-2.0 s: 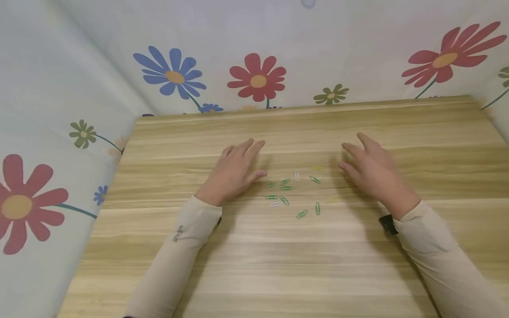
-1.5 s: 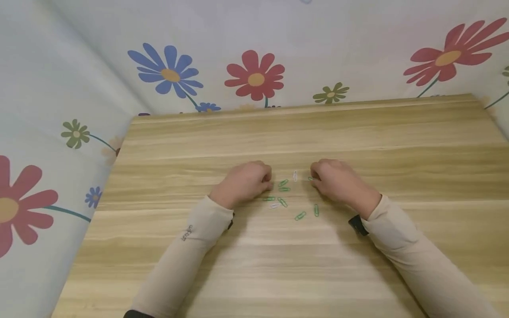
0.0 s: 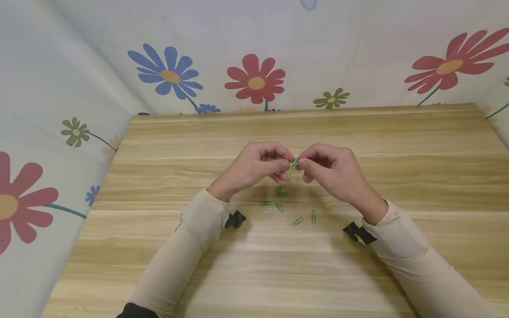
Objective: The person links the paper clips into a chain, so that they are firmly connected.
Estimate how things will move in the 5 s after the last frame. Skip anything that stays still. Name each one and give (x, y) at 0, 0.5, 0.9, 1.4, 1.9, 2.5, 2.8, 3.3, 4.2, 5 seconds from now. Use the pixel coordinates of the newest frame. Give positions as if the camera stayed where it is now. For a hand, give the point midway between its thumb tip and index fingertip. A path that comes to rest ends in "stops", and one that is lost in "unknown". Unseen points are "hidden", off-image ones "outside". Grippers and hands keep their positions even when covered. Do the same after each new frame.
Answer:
green paper clip: (290, 164) (295, 167) (296, 168) (278, 152) (272, 150) (275, 154) (277, 156) (278, 155) hidden hidden
green paper clip: (296, 163) (301, 159) (299, 162) (284, 135) (279, 132) (283, 138) (286, 140) (285, 140) (281, 140) (281, 140)
white paper clip: (293, 180) (293, 180) (293, 180) (293, 180) (293, 180) hidden hidden hidden (287, 141) (286, 139)
left hand: (285, 163) (290, 165) (292, 167) (275, 148) (271, 145) (273, 150) (275, 151) (274, 151) (268, 146) (270, 148)
right hand: (294, 163) (299, 157) (296, 161) (288, 172) (288, 181) (283, 183) (284, 183) (282, 178) (281, 142) (283, 140)

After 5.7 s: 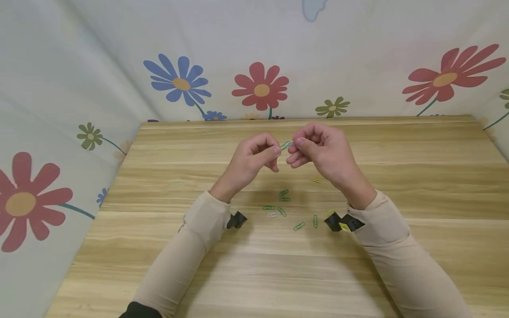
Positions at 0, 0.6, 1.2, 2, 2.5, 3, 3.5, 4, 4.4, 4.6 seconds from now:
green paper clip: hidden (299, 156) (277, 156) (268, 155) (269, 160) (269, 163) (271, 167) stops
green paper clip: (285, 146) (293, 151) (282, 150) (266, 148) (269, 152) (272, 156) stops
white paper clip: (292, 143) (295, 145) (278, 136) (272, 132) (279, 134) (284, 140) (287, 144) (287, 142) stops
green paper clip: (284, 193) (284, 193) (284, 193) hidden hidden (294, 146) (295, 139) (293, 137) stops
left hand: (274, 152) (283, 148) (275, 145) (266, 140) (269, 141) (273, 147) stops
right hand: (289, 141) (292, 142) (298, 144) (277, 188) (283, 181) (288, 146) (292, 138) (290, 137) stops

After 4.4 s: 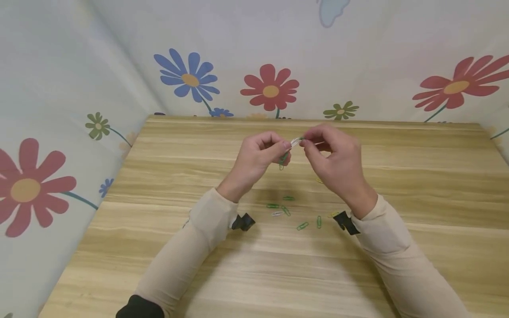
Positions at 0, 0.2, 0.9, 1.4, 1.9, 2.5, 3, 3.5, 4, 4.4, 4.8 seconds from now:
green paper clip: (281, 166) (282, 168) (281, 174) (294, 182) (265, 166) (254, 155) (252, 157) (249, 159) (255, 159) (262, 161) (270, 165)
green paper clip: (284, 158) (284, 159) (284, 166) (296, 175) (267, 158) (252, 148) (250, 148) (252, 151) (254, 152) hidden hidden
white paper clip: (294, 141) (295, 141) (296, 153) (299, 166) (271, 150) (251, 140) (251, 140) (253, 143) hidden hidden hidden
green paper clip: (301, 139) (301, 139) (307, 144) (305, 156) (278, 137) (258, 121) (258, 123) (260, 125) (264, 130) (274, 134) (282, 139)
green paper clip: (289, 199) (289, 199) (289, 199) (289, 199) (289, 199) hidden hidden hidden (287, 179) (301, 153) (309, 142)
left hand: (284, 149) (286, 149) (285, 156) (296, 163) (270, 147) (251, 135) (251, 135) (253, 136) (255, 139) (262, 143) (271, 146)
right hand: (298, 141) (297, 142) (308, 141) (306, 152) (295, 158) (282, 199) (284, 204) (286, 207) (283, 181) (297, 151) (307, 144)

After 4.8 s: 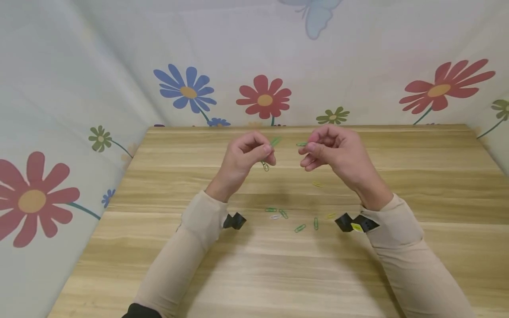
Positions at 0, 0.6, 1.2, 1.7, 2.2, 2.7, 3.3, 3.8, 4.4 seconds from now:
green paper clip: (266, 168) (271, 178) (271, 174) (274, 192) (258, 182) (240, 171) (237, 168) (238, 166) (242, 163)
green paper clip: hidden hidden hidden (276, 187) hidden hidden hidden (234, 154) (240, 154)
white paper clip: hidden hidden hidden (279, 180) (271, 180) hidden hidden (232, 145) (237, 146)
green paper clip: (275, 141) (289, 153) (287, 152) (285, 172) hidden hidden hidden (233, 137) (238, 137)
green paper clip: (301, 145) (295, 148) (299, 149) (295, 165) (290, 164) (245, 125) (233, 120) (234, 121) (240, 125)
white paper clip: (275, 216) (275, 216) (275, 216) (275, 216) (275, 216) (275, 216) (275, 216) (275, 216) (278, 201)
left hand: (266, 150) (278, 160) (274, 157) (287, 168) (276, 172) (238, 139) (230, 134) (232, 133) (235, 134)
right hand: (300, 147) (296, 147) (300, 148) (298, 160) (295, 161) (285, 179) (270, 197) (269, 215) (271, 219)

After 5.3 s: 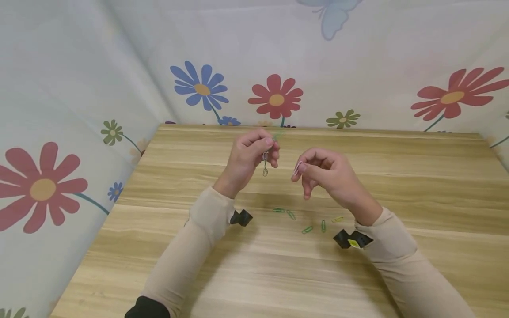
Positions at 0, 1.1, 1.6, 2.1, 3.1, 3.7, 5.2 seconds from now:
green paper clip: (265, 172) (281, 180) (282, 182) (274, 179) hidden hidden (290, 186)
green paper clip: (265, 164) (281, 173) (281, 174) hidden hidden hidden (291, 180)
green paper clip: (275, 137) (298, 150) (298, 153) (300, 158) (301, 154) (306, 152) (298, 159)
white paper clip: (297, 169) (308, 148) (308, 152) (307, 156) (303, 155) (315, 154) (309, 143)
left hand: (269, 145) (287, 158) (287, 160) (288, 164) (293, 160) (294, 157) (298, 157)
right hand: (293, 169) (305, 148) (305, 150) (305, 155) (294, 161) (312, 162) (327, 143)

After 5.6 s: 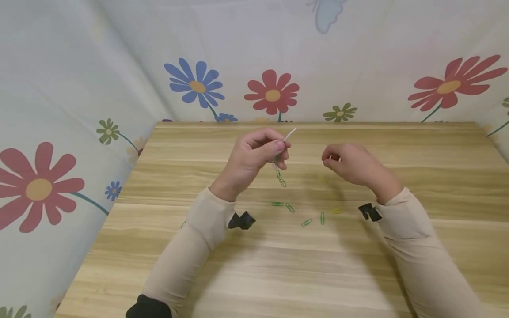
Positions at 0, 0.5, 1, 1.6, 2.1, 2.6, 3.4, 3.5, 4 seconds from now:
green paper clip: (283, 183) (278, 182) (275, 179) (274, 178) (268, 178) (262, 176) (274, 176) (263, 177) (269, 187)
green paper clip: (279, 175) (275, 174) (275, 172) (275, 172) (270, 172) (264, 170) (271, 169) (265, 171) (273, 180)
white paper clip: (290, 133) (286, 132) (289, 133) (294, 138) (292, 134) (287, 130) (288, 133) (288, 133) (300, 148)
yellow paper clip: (324, 180) (322, 180) (327, 159) (312, 148) hidden hidden (316, 188) stops
green paper clip: (290, 208) (290, 208) (290, 208) (290, 208) (290, 208) (290, 206) (291, 176) (295, 167) (306, 153)
left hand: (280, 147) (276, 144) (277, 146) (282, 147) (280, 144) (276, 142) (275, 144) (276, 144) (286, 157)
right hand: (316, 163) (317, 181) (311, 162) (307, 148) (297, 170) (287, 202) (289, 178) (292, 168) (309, 148)

